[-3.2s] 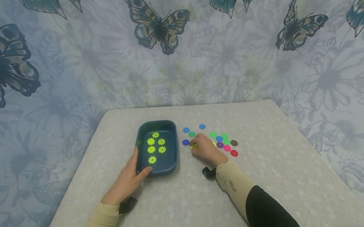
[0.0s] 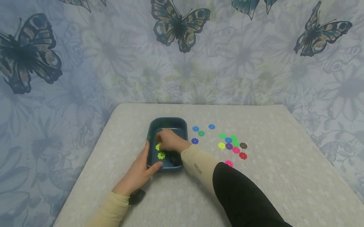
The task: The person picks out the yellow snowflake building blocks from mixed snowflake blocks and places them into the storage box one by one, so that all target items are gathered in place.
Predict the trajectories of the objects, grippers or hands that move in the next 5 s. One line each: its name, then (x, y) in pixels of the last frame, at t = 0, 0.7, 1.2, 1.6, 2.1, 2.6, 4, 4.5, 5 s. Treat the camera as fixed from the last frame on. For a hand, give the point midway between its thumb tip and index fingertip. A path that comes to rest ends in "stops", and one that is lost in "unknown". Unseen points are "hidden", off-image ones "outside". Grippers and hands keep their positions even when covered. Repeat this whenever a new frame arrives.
yellow snowflake block: (222, 146) (222, 146) (222, 146) (222, 146) (222, 145) (220, 147) (219, 140) (222, 125) (195, 119)
right hand: (153, 144) (151, 136) (195, 125) (211, 139) (216, 146) (214, 147) (214, 141) (216, 126) (189, 120)

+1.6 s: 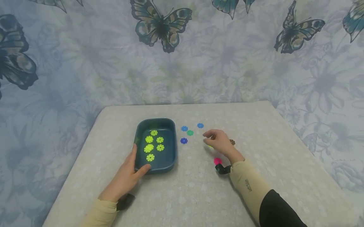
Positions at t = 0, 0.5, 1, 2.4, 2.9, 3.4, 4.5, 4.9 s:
yellow snowflake block: (211, 146) (211, 144) (209, 145) (207, 139) (209, 124) (181, 119) (150, 135) (155, 136)
right hand: (199, 138) (204, 144) (203, 146) (201, 139) (203, 125) (175, 120) (144, 135) (150, 137)

